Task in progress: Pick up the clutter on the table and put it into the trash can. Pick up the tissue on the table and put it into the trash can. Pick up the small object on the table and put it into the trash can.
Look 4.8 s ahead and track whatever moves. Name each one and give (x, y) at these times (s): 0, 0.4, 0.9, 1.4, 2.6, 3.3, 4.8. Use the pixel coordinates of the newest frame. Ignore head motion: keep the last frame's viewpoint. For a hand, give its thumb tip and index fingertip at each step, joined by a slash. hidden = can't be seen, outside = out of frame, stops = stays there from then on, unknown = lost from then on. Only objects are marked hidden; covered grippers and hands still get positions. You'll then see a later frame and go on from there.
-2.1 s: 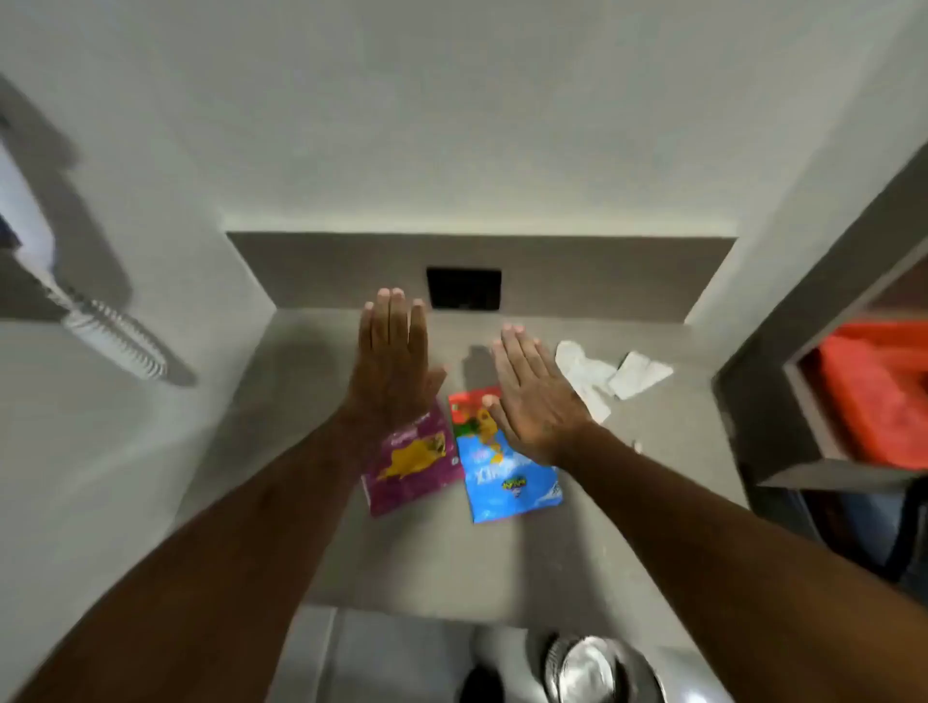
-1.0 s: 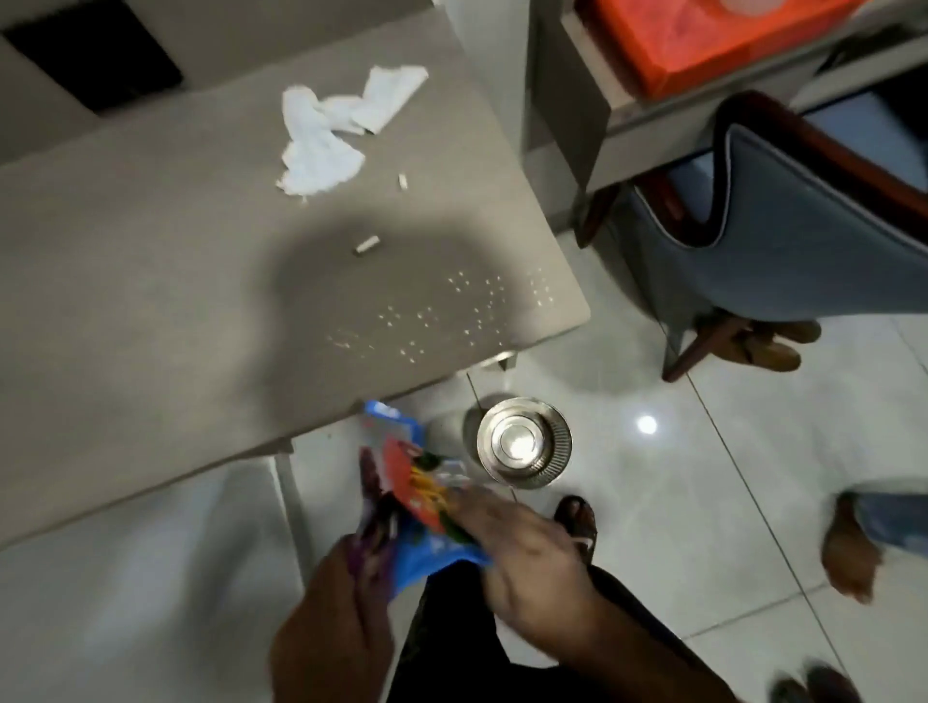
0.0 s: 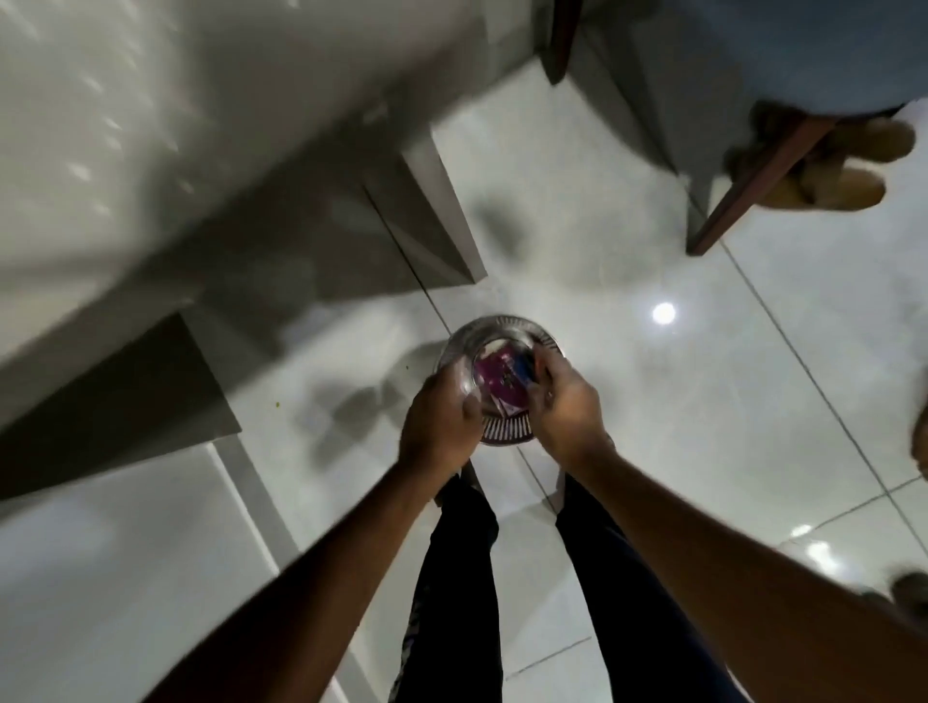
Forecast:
larger white tissue: outside outside outside outside (487, 366) stops
smaller white tissue: outside outside outside outside (531, 383) (517, 381) (517, 381)
cigarette butt: outside outside outside outside outside outside (498, 377)
cigarette butt: outside outside outside outside outside outside (554, 382)
left hand: (472, 389)/(465, 360) outside/(100, 288) outside outside (465, 384)/(471, 377) unknown
right hand: (536, 385)/(535, 346) (486, 317)/(427, 130) outside outside (511, 391)/(516, 381) unknown

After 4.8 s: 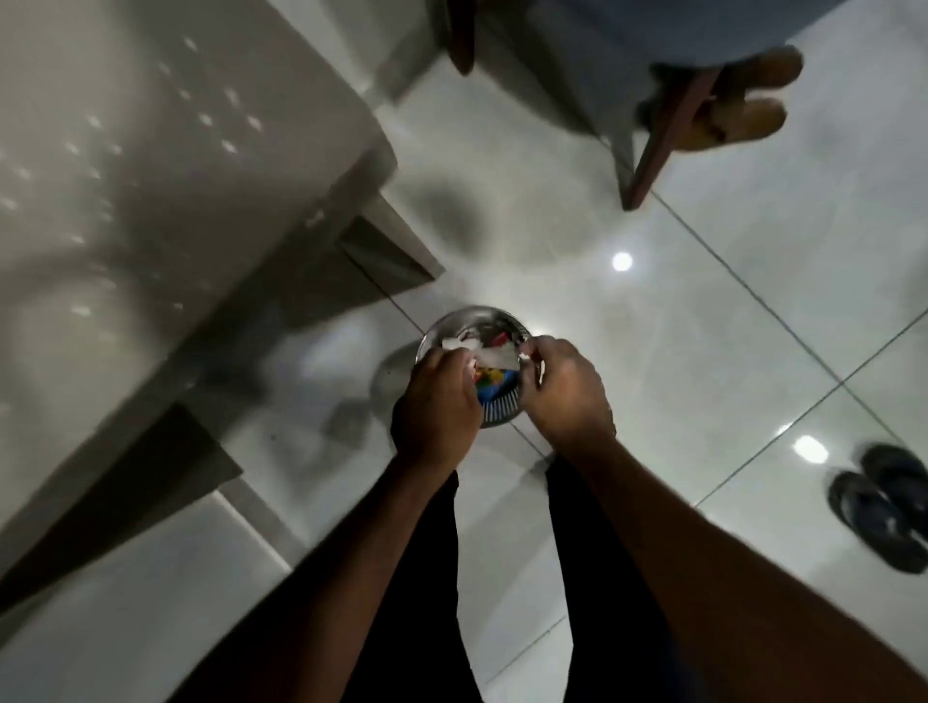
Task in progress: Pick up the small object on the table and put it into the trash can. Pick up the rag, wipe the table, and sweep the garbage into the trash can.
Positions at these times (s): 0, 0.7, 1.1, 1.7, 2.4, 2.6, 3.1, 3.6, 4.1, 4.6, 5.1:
red-orange rag: hidden hidden hidden outside hidden (656, 146) (539, 337) (522, 324) (653, 418) outside (46, 698)
metal mesh trash can: (478, 364) (478, 364) (478, 364) (478, 364) (478, 364) (478, 364) (477, 362) (467, 352) (396, 483) (242, 578) (194, 626)
left hand: (463, 369)/(469, 358) (516, 338)/(504, 283) unknown
right hand: (528, 361)/(528, 350) (557, 335)/(551, 310) unknown

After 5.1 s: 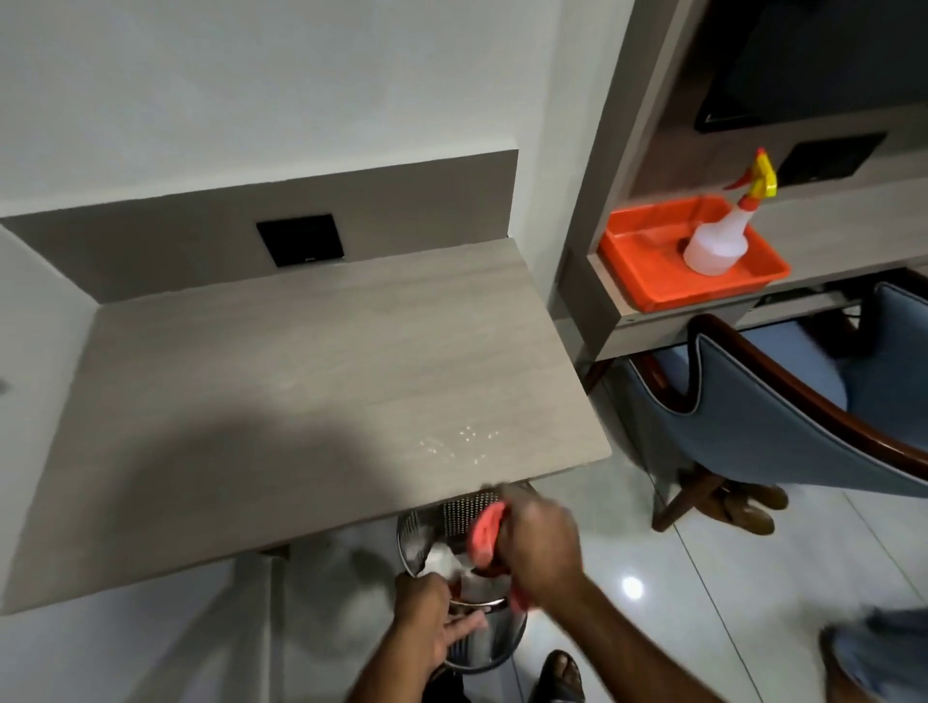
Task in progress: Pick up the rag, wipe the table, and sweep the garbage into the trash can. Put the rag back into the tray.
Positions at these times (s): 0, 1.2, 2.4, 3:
red-orange rag: (490, 539) (550, 573) (702, 465) (734, 222)
metal mesh trash can: (461, 568) (517, 584) (616, 588) hidden
left hand: (447, 586)/(460, 583) (498, 589)/(495, 594) (715, 473)/(702, 455) (726, 173)/(719, 151)
right hand: (507, 515)/(495, 500) (563, 597)/(560, 567) (608, 549)/(742, 507) (739, 267)/(741, 256)

